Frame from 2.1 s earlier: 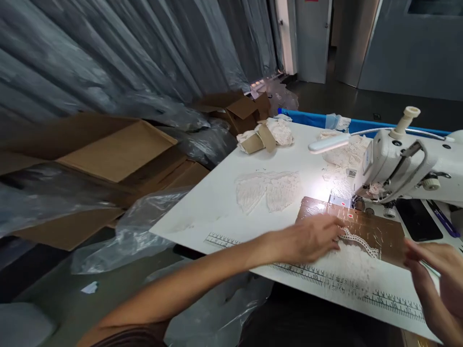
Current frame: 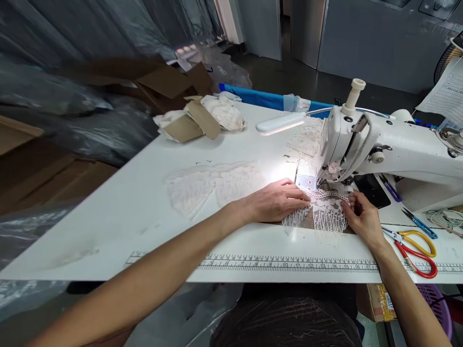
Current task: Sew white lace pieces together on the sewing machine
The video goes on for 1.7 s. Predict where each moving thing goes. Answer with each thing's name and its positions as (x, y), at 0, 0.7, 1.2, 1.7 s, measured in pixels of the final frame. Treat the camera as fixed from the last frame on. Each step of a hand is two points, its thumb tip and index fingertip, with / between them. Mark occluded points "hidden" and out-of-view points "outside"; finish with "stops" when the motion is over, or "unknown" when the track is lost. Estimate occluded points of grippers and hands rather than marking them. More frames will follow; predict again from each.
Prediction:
white lace piece with scalloped edge: (318, 212) (306, 215) (297, 215) (296, 209)
left hand: (301, 203)/(309, 208) (306, 216)/(304, 199) (294, 207)/(294, 201) (294, 201)/(294, 187)
right hand: (342, 202)/(343, 190) (319, 201)/(323, 190) (319, 214)/(311, 201) (317, 202)/(309, 193)

